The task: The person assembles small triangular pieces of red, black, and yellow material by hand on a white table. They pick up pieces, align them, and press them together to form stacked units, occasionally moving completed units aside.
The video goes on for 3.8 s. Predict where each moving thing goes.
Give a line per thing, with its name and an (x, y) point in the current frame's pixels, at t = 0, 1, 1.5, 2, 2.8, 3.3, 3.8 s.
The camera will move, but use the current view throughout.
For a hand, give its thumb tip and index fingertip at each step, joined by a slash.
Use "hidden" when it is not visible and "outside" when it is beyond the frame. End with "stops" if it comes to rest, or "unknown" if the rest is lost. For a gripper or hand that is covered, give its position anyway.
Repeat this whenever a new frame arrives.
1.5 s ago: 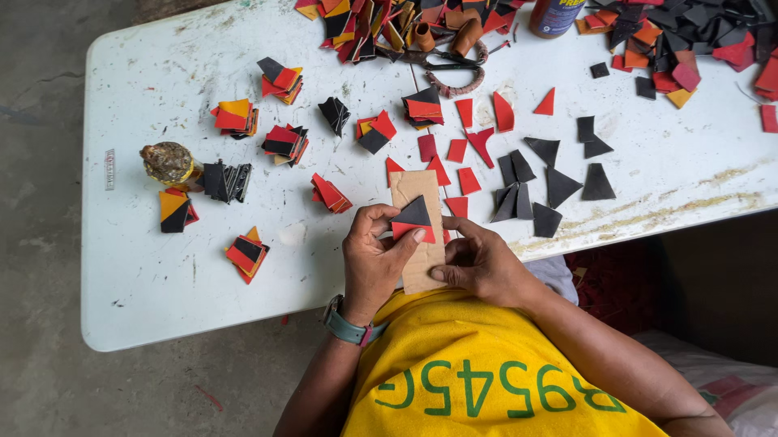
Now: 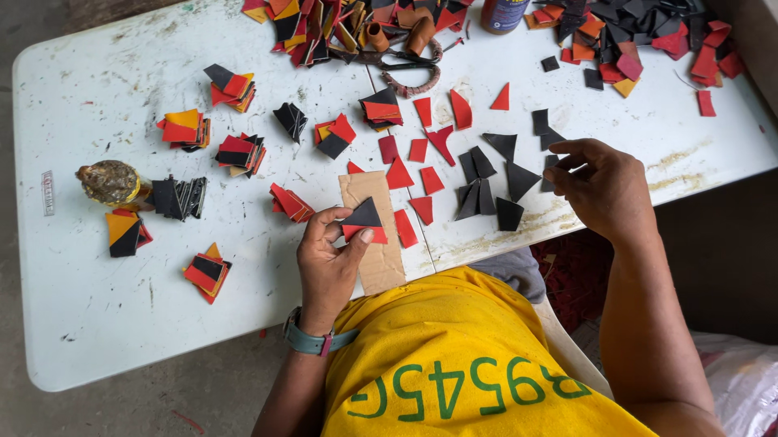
right hand: (549, 172)/(554, 150) (607, 150)/(589, 131) (481, 204)/(490, 167) (488, 200)/(493, 167) (495, 202)/(496, 170) (484, 205)/(492, 175) (484, 208)/(488, 196)

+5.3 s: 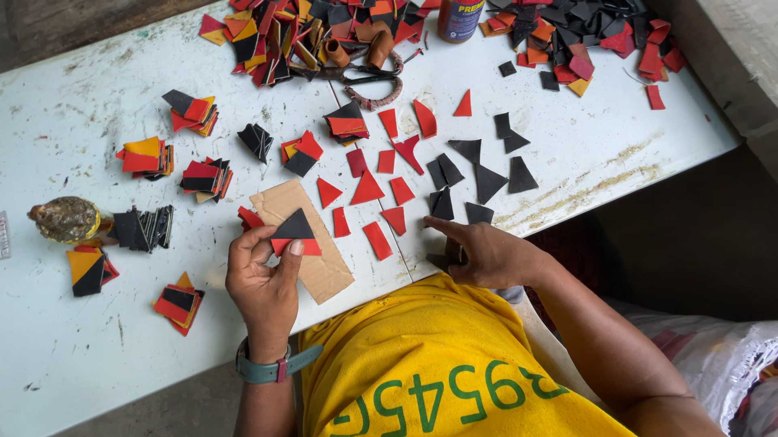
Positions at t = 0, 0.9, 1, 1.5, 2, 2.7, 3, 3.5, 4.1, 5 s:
red and black joined piece: (294, 233) (319, 236) (319, 236) (320, 237) (333, 244) (290, 235) (310, 236) (322, 236) (329, 237) (324, 241)
cardboard strip: (304, 245) (327, 248) (328, 248) (329, 247) (347, 260) (300, 247) (319, 246) (331, 248) stops
black tapered piece: (438, 261) (438, 256) (428, 256) (430, 255) (360, 234) (637, 115) (668, 126) (525, 217) (508, 214) (508, 214)
black triangular piece: (487, 183) (487, 183) (487, 183) (487, 183) (487, 183) (487, 183) (487, 183) (487, 183) (487, 183) (469, 129)
black concave triangular piece: (467, 149) (467, 149) (467, 149) (467, 149) (467, 149) (467, 149) (467, 149) (467, 149) (467, 149) (446, 137)
left hand: (297, 243)/(273, 227) (320, 246)/(302, 228) (320, 247)/(302, 229) (321, 247)/(303, 229) (338, 250)/(318, 230) (294, 244)/(267, 232) (313, 245)/(290, 230) (325, 245)/(303, 228) (331, 246)/(311, 229) (326, 250)/(306, 233)
right hand: (456, 274)/(425, 218) (439, 267)/(422, 249) (436, 269)/(423, 251) (438, 274)/(410, 226) (382, 242)/(379, 213) (657, 139)/(684, 125) (689, 139)/(709, 130) (541, 213)/(539, 191) (479, 157)/(481, 136) (484, 128)/(479, 128)

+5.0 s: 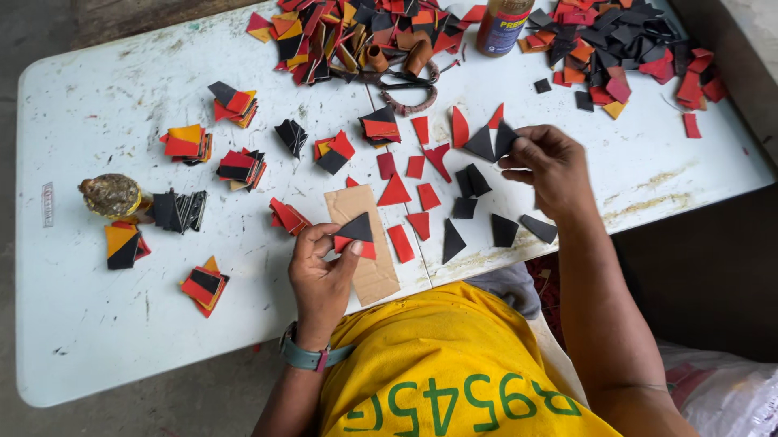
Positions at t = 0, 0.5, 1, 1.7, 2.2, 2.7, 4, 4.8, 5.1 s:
red and black joined piece: (355, 235) (357, 235) (359, 239) (360, 239) (363, 241) (355, 239) (379, 236) (380, 218) (381, 216)
cardboard strip: (363, 246) (365, 247) (368, 255) (368, 254) (370, 255) (364, 254) (371, 248) (368, 227) (370, 224)
black triangular piece: (504, 138) (422, 216) (389, 235) (391, 235) (392, 237) (384, 238) (392, 260) (386, 246) (387, 245)
left hand: (356, 244)/(339, 226) (359, 244)/(339, 225) (360, 244)/(341, 226) (363, 245)/(341, 226) (367, 248)/(345, 227) (360, 247)/(335, 221) (316, 244)/(337, 228) (285, 235)/(323, 227) (289, 235)/(325, 232)
right hand: (520, 139)/(514, 138) (444, 219)/(445, 200) (412, 239)/(416, 217) (413, 238)/(414, 219) (412, 243)/(414, 221) (439, 214)/(427, 190) (428, 218)/(412, 229) (426, 213)/(413, 220) (429, 215)/(413, 220)

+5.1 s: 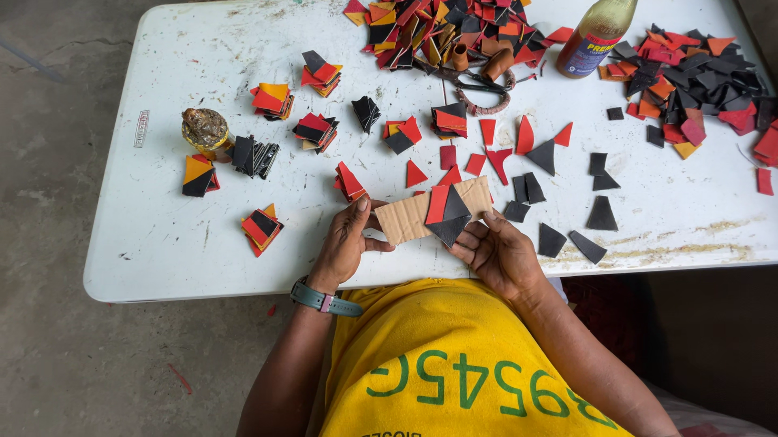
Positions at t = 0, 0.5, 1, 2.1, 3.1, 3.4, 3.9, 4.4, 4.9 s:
red and black joined piece: (445, 204) (432, 234) (421, 232) (500, 203) (505, 222) (428, 189) (391, 198) (390, 201) (405, 205)
cardboard strip: (433, 210) (430, 240) (421, 242) (496, 217) (498, 234) (432, 203) (396, 214) (397, 217) (410, 220)
black triangular piece: (449, 229) (455, 245) (456, 232) hidden hidden (681, 187) (641, 202) (630, 201) (630, 201)
left hand: (362, 201)/(388, 209) (427, 235)/(419, 219) (426, 237)/(420, 225) (510, 198)/(506, 196) (513, 214)/(513, 209) (428, 185)/(434, 177) (392, 198)/(371, 167) (399, 209)/(383, 182) (416, 219)/(399, 192)
right hand: (490, 214)/(473, 215) (472, 227)/(460, 228) (451, 248)/(450, 234) (440, 303)/(439, 293) (559, 293)/(554, 277) (676, 202)/(681, 195) (638, 219)/(665, 190) (654, 190)/(673, 177) (568, 156)/(575, 143)

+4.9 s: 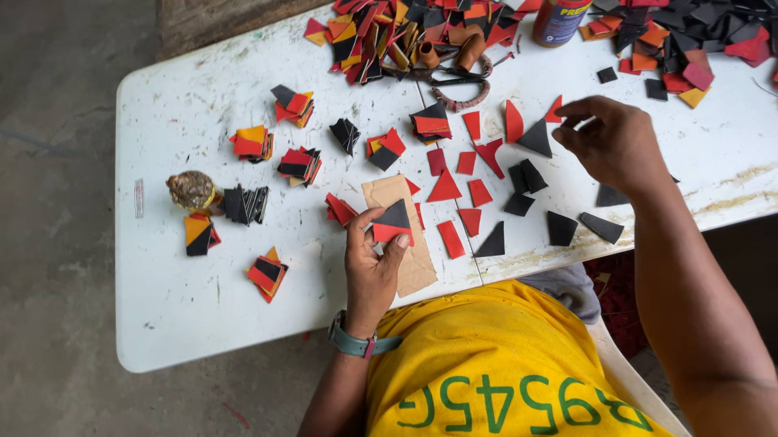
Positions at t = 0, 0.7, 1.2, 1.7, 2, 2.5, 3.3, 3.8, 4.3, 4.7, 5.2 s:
cardboard strip: (400, 238) (398, 234) (397, 234) (398, 240) (400, 238) (396, 238) (397, 240) (395, 237) (401, 239) (389, 253) (391, 261)
red curved piece: (513, 121) (520, 105) (531, 100) (426, 218) (423, 217) (419, 214) (415, 214) (415, 212) (423, 213) (423, 217) (425, 220)
left hand: (405, 236)/(384, 210) (399, 236)/(378, 209) (401, 236)/(378, 209) (402, 241)/(380, 212) (402, 239)/(380, 210) (400, 238)/(376, 210) (399, 237)/(376, 209) (399, 236)/(375, 205) (406, 239)/(381, 207) (396, 280)/(353, 210) (410, 246)/(401, 214)
right hand: (560, 133)/(566, 116) (520, 104)/(529, 97) (537, 101)/(538, 86) (438, 219)/(445, 199) (430, 237)/(422, 213) (426, 239)/(421, 204) (423, 249)/(419, 206) (432, 235)/(428, 197) (430, 232)/(426, 208) (430, 236)/(427, 219) (431, 245)/(426, 222)

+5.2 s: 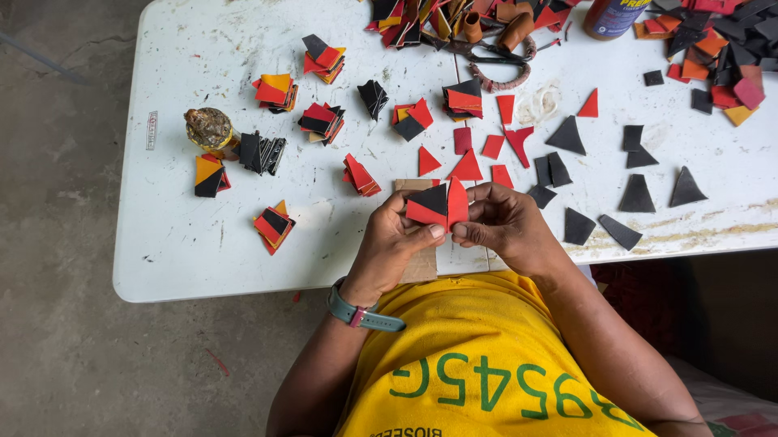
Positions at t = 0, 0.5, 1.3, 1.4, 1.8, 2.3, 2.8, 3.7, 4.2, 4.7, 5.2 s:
red and black joined piece: (428, 205) (431, 211) (438, 213) (440, 215) (443, 216) (440, 218) (444, 213) (198, 204) stops
red curved piece: (457, 203) (461, 207) (466, 212) (464, 213) (464, 215) (462, 220) (466, 213) (214, 202) stops
stack of red, black and yellow pieces: (274, 226) (274, 226) (274, 226) (274, 226) (274, 226) (274, 226) (274, 226) (274, 226) (279, 227) (290, 225) (268, 233)
left hand: (440, 227)/(434, 193) (446, 231)/(443, 206) (446, 215)/(448, 201) (442, 208)/(447, 202) (447, 202)/(446, 197) (450, 205)/(447, 205) (457, 218)/(456, 209) (207, 205)/(184, 192) (287, 224)/(252, 208) (294, 235)/(259, 212) (350, 199)/(334, 170)
right hand: (461, 229)/(458, 204) (456, 235)/(459, 202) (469, 211)/(470, 207) (467, 210)/(466, 203) (468, 206)/(465, 202) (464, 204)/(459, 203) (476, 203)/(467, 195) (502, 209)/(503, 194) (455, 295)/(446, 284) (461, 290)/(451, 277) (489, 106)/(483, 88)

